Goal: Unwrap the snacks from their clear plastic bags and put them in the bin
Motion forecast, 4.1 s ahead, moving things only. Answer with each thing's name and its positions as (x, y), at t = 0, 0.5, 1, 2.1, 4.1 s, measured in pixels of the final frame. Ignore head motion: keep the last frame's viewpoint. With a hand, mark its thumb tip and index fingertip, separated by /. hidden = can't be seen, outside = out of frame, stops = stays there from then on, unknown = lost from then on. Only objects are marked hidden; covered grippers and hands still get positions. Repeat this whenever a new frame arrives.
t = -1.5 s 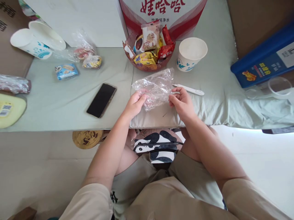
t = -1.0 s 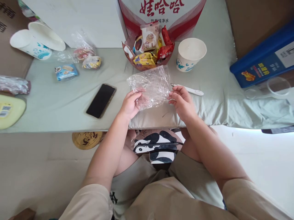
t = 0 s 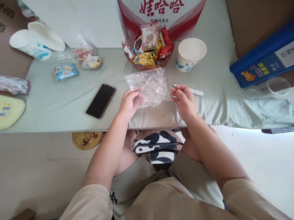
clear plastic wrap: (148, 88) (156, 99) (158, 98) (177, 97) hidden
clear plastic wrap: (91, 62) (91, 62) (91, 62) (91, 62) (81, 73)
yellow snack packet with a dark stripe: (91, 63) (91, 63) (91, 63) (91, 63) (82, 74)
left hand: (140, 92)/(140, 91) (146, 98)/(145, 94) (149, 101)/(143, 96) (156, 92)/(156, 95) (154, 103)/(151, 106)
right hand: (174, 90)/(176, 89) (164, 98)/(162, 97) (164, 100)/(168, 93) (175, 99)/(182, 100) (108, 79)/(97, 76)

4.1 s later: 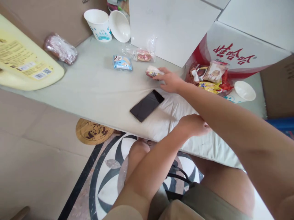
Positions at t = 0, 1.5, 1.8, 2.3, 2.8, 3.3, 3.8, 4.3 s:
clear plastic wrap: (154, 72) (239, 111) (241, 108) (235, 115) (221, 115) (223, 118) (223, 119) (222, 120)
yellow snack packet with a dark stripe: (154, 73) (230, 110) (232, 107) (225, 114) (214, 115) (215, 117) (218, 121) (215, 122)
white utility knife: hidden (239, 121) (230, 120) (230, 122) (233, 127) stops
left hand: (211, 128)/(206, 129) (230, 118)/(214, 104) (230, 116)/(212, 102) (222, 122)/(209, 104) (206, 121)/(207, 114) (207, 119)/(209, 114) (204, 108)/(203, 109) (188, 105)/(191, 102)
right hand: (163, 85)/(153, 78) (237, 126)/(227, 124) (230, 124)/(220, 120) (229, 125)/(225, 120) (222, 125)/(220, 120) (218, 127)/(214, 122) (216, 127)/(217, 116) (233, 125)/(228, 123)

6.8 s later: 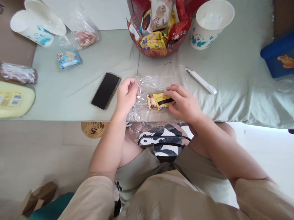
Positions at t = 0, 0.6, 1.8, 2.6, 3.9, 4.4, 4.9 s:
clear plastic wrap: (149, 104) (151, 108) (151, 101) (167, 108) (160, 110) (162, 110) (164, 109)
yellow snack packet with a dark stripe: (162, 100) (169, 99) (156, 20) stops
left hand: (138, 82)/(138, 87) (141, 76)/(140, 80) (140, 78)/(140, 82) (164, 101)/(162, 97) (154, 118)/(150, 122) stops
right hand: (171, 103)/(162, 96) (159, 106)/(161, 90) (166, 125)/(162, 113) (188, 120)/(183, 121) (171, 91)/(176, 89) (167, 94)/(161, 84) (178, 78)/(177, 81)

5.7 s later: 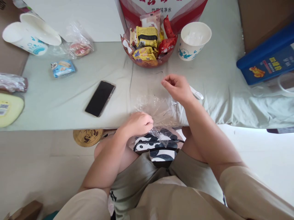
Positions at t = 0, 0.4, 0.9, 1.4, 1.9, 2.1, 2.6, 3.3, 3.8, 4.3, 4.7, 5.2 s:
clear plastic wrap: (156, 115) (154, 114) (152, 114) (154, 108) (151, 95) (152, 94) (147, 92) (152, 96) (156, 96) (156, 99) (154, 100) (155, 119)
left hand: (149, 125)/(144, 129) (148, 124)/(144, 130) (129, 103)/(135, 99) (142, 111)/(148, 104) (130, 99)/(135, 90) (132, 99)/(136, 92) (129, 99)/(134, 99) (124, 87)/(120, 90) (134, 94)/(126, 85) (130, 102)/(129, 95) (133, 100)/(134, 90) (142, 105)/(145, 106)
right hand: (159, 83)/(161, 87) (154, 97)/(157, 99) (157, 93)/(157, 95) (162, 89)/(159, 86) (152, 128)/(142, 118) (160, 116)/(158, 118) (162, 119)/(160, 101) (180, 87)/(177, 91) (184, 82)/(181, 87) (181, 84)/(182, 76) (163, 104)/(154, 105) (157, 110)/(154, 97)

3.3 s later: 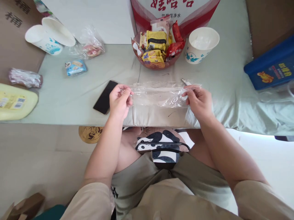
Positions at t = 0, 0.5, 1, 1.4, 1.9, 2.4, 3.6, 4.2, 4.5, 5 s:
clear plastic wrap: (159, 96) (162, 97) (162, 100) (160, 101) (160, 119) (168, 98) (168, 100) (156, 93) (155, 92) (153, 97)
left hand: (132, 86)/(128, 90) (141, 94)/(133, 85) (137, 101)/(136, 94) (139, 99)/(140, 90) (148, 105)/(150, 105) (139, 78)/(152, 84) (149, 89)/(150, 91) (144, 80)/(144, 81) (143, 80)/(142, 81) (142, 79)/(140, 80)
right hand: (186, 88)/(183, 93) (191, 84)/(187, 89) (188, 86)/(188, 78) (168, 105)/(159, 105) (163, 110)/(161, 98) (176, 88)/(178, 91) (182, 91)/(181, 87) (176, 100)/(173, 92) (167, 102)/(166, 97) (167, 103)/(166, 101)

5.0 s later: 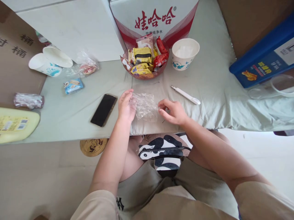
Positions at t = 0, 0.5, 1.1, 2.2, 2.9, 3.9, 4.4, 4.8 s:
clear plastic wrap: (146, 106) (145, 104) (144, 105) (152, 103) (149, 99) (147, 99) (150, 101) (151, 101)
left hand: (133, 91)/(132, 91) (134, 92)/(131, 91) (132, 92)/(130, 91) (155, 105)/(155, 100) (142, 100)/(146, 96) (139, 102)/(147, 92) (138, 105)/(149, 90) (145, 105)/(151, 93)
right hand: (158, 110)/(158, 109) (156, 111)/(153, 103) (161, 109)/(154, 108) (158, 106)/(156, 105) (153, 109)/(148, 99) (158, 105)/(157, 93) (160, 95)/(163, 97) (155, 105)/(160, 94)

